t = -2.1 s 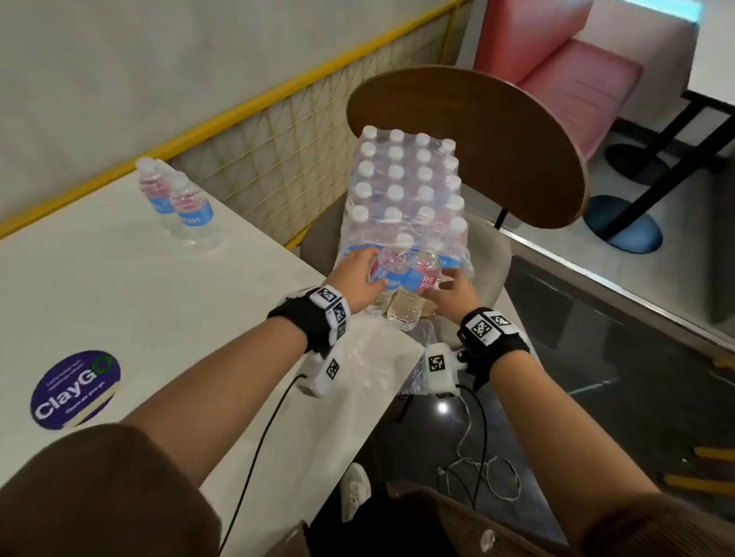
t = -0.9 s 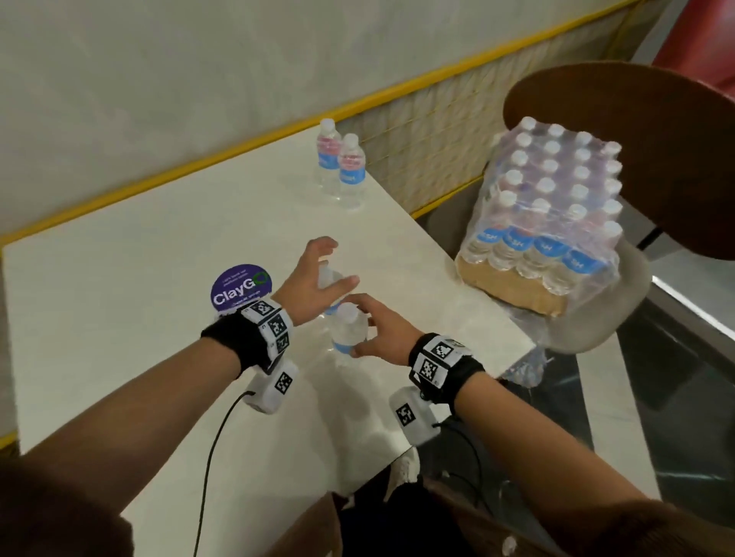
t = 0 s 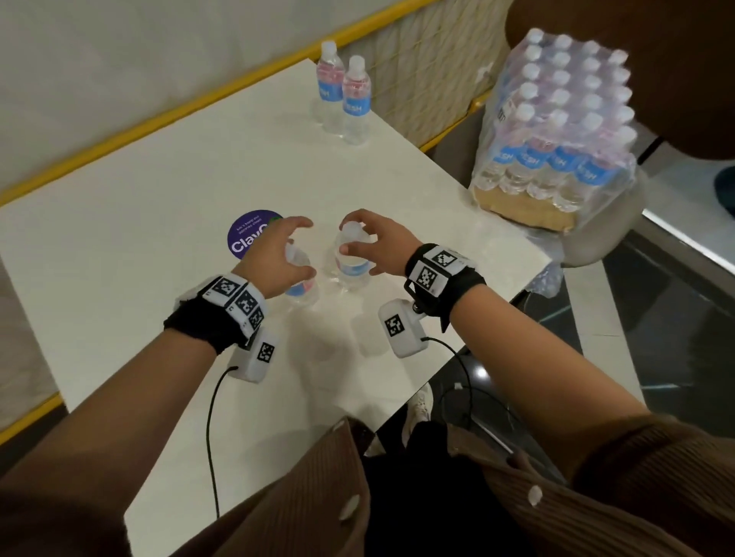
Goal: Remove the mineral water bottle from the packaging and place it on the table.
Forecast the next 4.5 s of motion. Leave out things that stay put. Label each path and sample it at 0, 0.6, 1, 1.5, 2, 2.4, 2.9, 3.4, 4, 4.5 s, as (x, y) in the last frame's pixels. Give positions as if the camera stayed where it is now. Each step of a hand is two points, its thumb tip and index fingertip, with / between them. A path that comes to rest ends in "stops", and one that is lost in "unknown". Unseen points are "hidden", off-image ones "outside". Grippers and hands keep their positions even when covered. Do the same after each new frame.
small water bottle: (353, 253) (308, 296) (259, 337) stops
small water bottle: (297, 276) (265, 274) (257, 261) hidden hidden hidden hidden hidden hidden hidden
small water bottle: hidden hidden hidden hidden (544, 149) (542, 147) (534, 171) (501, 185) (354, 247) (307, 270)
small water bottle: hidden hidden hidden hidden (596, 128) (596, 128) (596, 128) (564, 153) (434, 247) (303, 342)
left hand: (317, 271)/(313, 224) (282, 287)/(285, 257) (271, 266)/(266, 236) (414, 247)/(405, 230) (502, 189)/(506, 165) (515, 179)/(515, 158) (547, 189)/(543, 159) (513, 193)/(503, 168) (374, 249)/(359, 228) (308, 277)/(322, 239)
right hand: (340, 249)/(341, 230) (294, 296)/(291, 271) (266, 336)/(254, 295) (458, 231)/(453, 221) (544, 163)/(533, 147) (542, 143)/(551, 148) (547, 170)/(544, 157) (557, 144)/(557, 161) (442, 242)/(431, 224) (313, 333)/(295, 315)

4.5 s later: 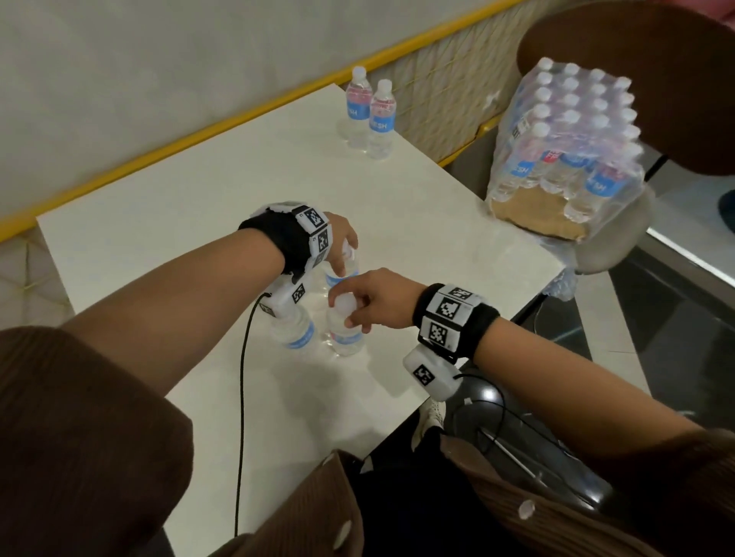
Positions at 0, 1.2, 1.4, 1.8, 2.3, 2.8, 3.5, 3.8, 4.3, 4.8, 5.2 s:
small water bottle: (345, 325) hidden hidden hidden hidden hidden hidden hidden hidden (333, 308) (333, 308)
small water bottle: (602, 184) (602, 184) (599, 187) (559, 197) (506, 197) (471, 214) (397, 287) (386, 291) (384, 281) (369, 326) (363, 331)
small water bottle: (521, 162) (521, 162) (521, 162) (521, 162) (521, 159) (532, 182) (394, 344) (392, 335) (384, 340) (254, 354) (231, 332)
left hand: (342, 272)/(353, 239) (540, 189)/(549, 150) (545, 188)/(549, 150) (563, 184)/(552, 148) (546, 179)/(526, 174) (506, 201)/(484, 194) (421, 291)/(407, 272) (414, 271)/(412, 243) (392, 342)/(400, 310) (258, 360)/(271, 326) (227, 322)/(240, 299)
right hand: (349, 321)/(332, 304) (569, 193)/(587, 184) (584, 180)/(603, 184) (562, 183)/(582, 183) (540, 166)/(536, 170) (533, 175)/(537, 162) (396, 359)/(377, 333) (429, 309)/(418, 296) (385, 264)/(378, 263) (375, 301)/(367, 298) (370, 307)/(362, 305)

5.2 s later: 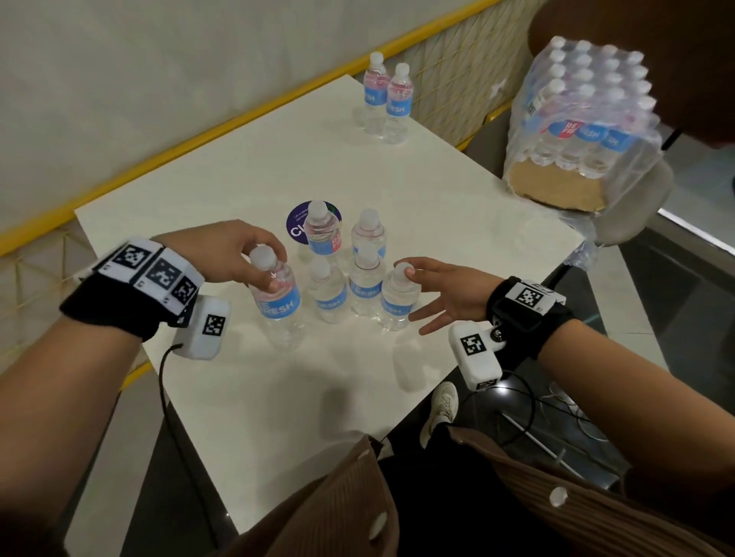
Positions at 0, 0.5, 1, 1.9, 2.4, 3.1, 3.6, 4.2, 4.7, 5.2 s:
small water bottle: (399, 295) (396, 299) (345, 315) (339, 322) stops
small water bottle: (277, 296) (294, 265) (304, 248) hidden hidden hidden hidden hidden hidden hidden
small water bottle: hidden hidden hidden hidden (584, 110) (569, 134) (559, 151) (525, 158) (450, 183) (387, 218)
small water bottle: hidden hidden hidden hidden (588, 130) (588, 130) (588, 130) (578, 141) (495, 241) (398, 316)
left hand: (274, 286)/(284, 265) (313, 264)/(301, 253) (321, 240)/(317, 247) (373, 222)/(385, 214) (527, 181)/(532, 165) (560, 151)/(562, 123) (566, 165)/(561, 140) (535, 170)/(526, 148) (470, 185)/(460, 178) (390, 212)/(396, 199)
right hand: (405, 271)/(395, 271) (412, 273)/(408, 283) (360, 301)/(354, 329) (456, 252)/(443, 255) (556, 183)/(548, 181) unknown

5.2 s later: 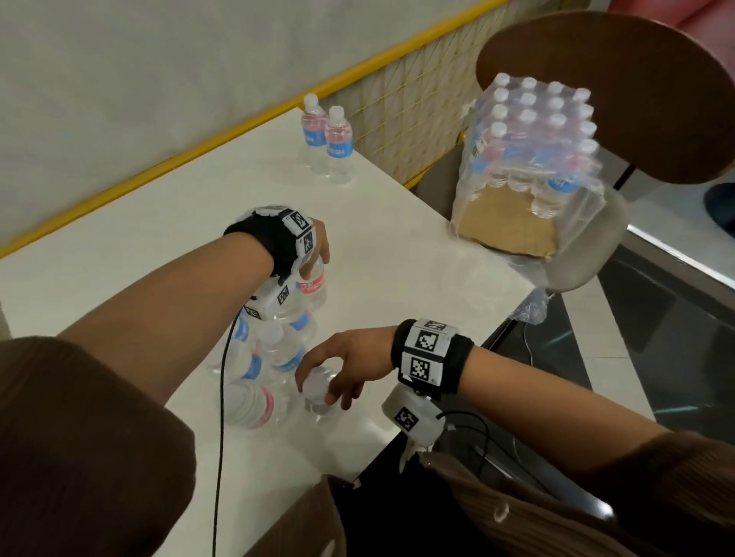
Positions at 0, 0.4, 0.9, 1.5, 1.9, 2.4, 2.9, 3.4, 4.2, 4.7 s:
small water bottle: (320, 393) (299, 407) stops
small water bottle: (565, 179) (565, 179) (565, 179) (560, 178) (514, 198) (457, 211) (429, 218) (376, 263) (344, 283) hidden
small water bottle: (487, 156) (487, 156) (487, 156) (487, 156) (487, 156) (483, 157) (497, 178) (425, 303) (321, 344) hidden
left hand: (311, 277)/(323, 258) (332, 268)/(338, 248) (470, 236)/(478, 211) (503, 192)/(507, 154) (535, 198)/(510, 168) (489, 186)/(476, 181) (461, 195)/(445, 192) (400, 230)/(387, 227) (357, 277)/(356, 260) (472, 244)/(477, 221)
right hand: (329, 398)/(297, 387) (316, 403)/(278, 380) (488, 258)/(479, 244) (535, 179)/(540, 193) (509, 195)/(519, 189) (513, 155)/(500, 162) (508, 175)/(507, 177) (432, 304)/(422, 281) (322, 356)/(312, 319) (465, 284)/(458, 270)

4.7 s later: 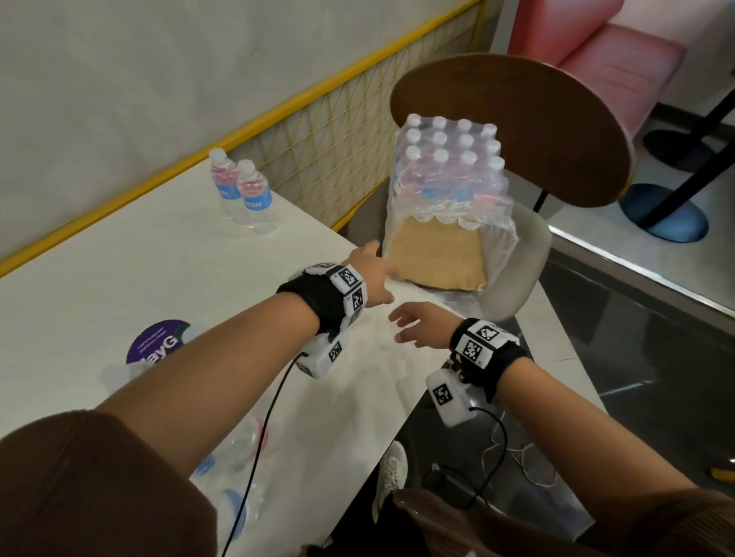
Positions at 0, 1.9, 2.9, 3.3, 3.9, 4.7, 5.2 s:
small water bottle: hidden (416, 245) (396, 247) (337, 297) (282, 390) (287, 387) (295, 418)
small water bottle: hidden (441, 175) (434, 241) (372, 381) (302, 441) (303, 500) outside
left hand: (394, 298)/(398, 271) (426, 261)/(414, 226) (405, 262)/(393, 229) (349, 306)/(342, 274) (308, 371)/(311, 323) (312, 498)/(332, 456) outside/(289, 556)
right hand: (394, 338)/(388, 320) (441, 203)/(449, 205) (432, 227)/(434, 222) (372, 391)/(354, 378) (325, 397)/(320, 376) (290, 395)/(273, 363) (297, 418)/(284, 385)

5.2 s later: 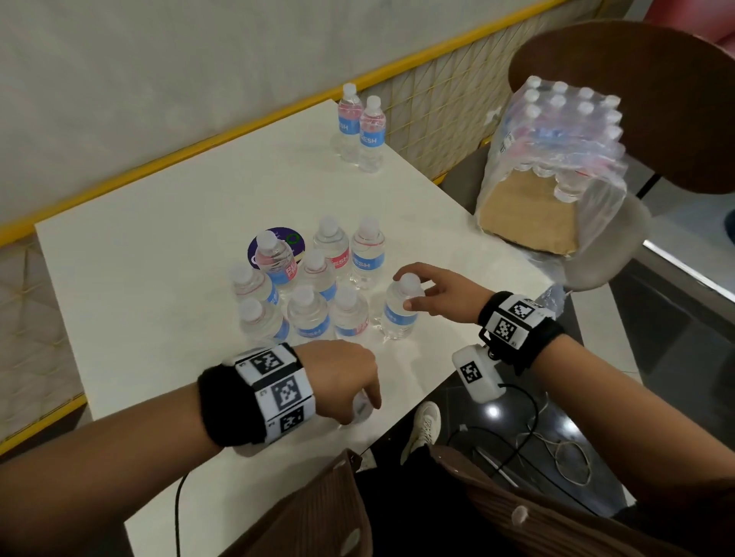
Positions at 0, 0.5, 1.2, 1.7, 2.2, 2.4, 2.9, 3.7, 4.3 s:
small water bottle: (262, 364) (262, 364) (262, 364) (228, 346) (228, 281) stops
small water bottle: (401, 306) (401, 304) (381, 304) (332, 293) stops
small water bottle: (357, 405) (298, 416) (267, 415) (208, 386) (187, 319) (189, 313) (197, 304) (202, 294) (202, 294)
left hand: (357, 407)/(390, 399) (288, 423)/(327, 412) (267, 439)/(272, 392) (207, 403)/(204, 366) (196, 324)/(181, 301) (203, 309)/(183, 285) (215, 307)/(186, 285) (301, 274)/(281, 228) (308, 375)/(300, 358)
right hand: (404, 305)/(395, 278) (422, 302)/(414, 301) (398, 299)/(378, 329) (400, 305)/(393, 324) (374, 306)/(371, 330) (366, 309)/(347, 349) (371, 300)/(365, 321) (365, 293)/(366, 313) (346, 311)/(347, 325)

